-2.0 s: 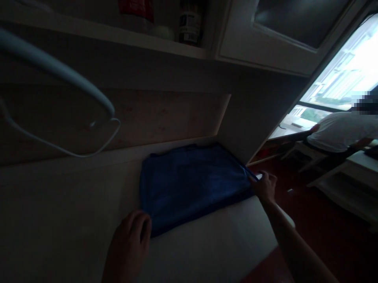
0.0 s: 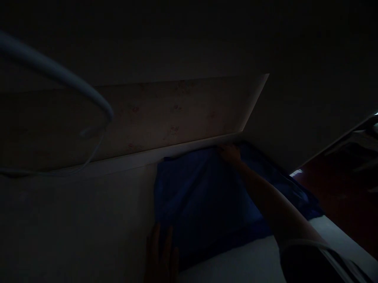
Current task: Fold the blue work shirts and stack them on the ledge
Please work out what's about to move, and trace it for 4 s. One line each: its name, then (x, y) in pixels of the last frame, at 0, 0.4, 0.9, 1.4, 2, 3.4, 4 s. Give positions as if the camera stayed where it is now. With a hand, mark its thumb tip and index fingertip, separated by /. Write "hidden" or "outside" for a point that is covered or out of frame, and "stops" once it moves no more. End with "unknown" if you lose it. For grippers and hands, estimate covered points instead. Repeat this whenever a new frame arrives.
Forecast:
left hand: (170, 247)/(171, 229) (169, 247)/(170, 228) (164, 249)/(172, 232) (166, 247)/(166, 229) (172, 248)/(176, 233) (177, 251)/(181, 233) (178, 259)/(180, 238)
right hand: (220, 148)/(220, 148) (172, 168)/(173, 162) (168, 170)/(168, 168) (174, 160)/(174, 159) (215, 155)/(216, 150) (225, 172)/(223, 161) (268, 185)/(269, 175)

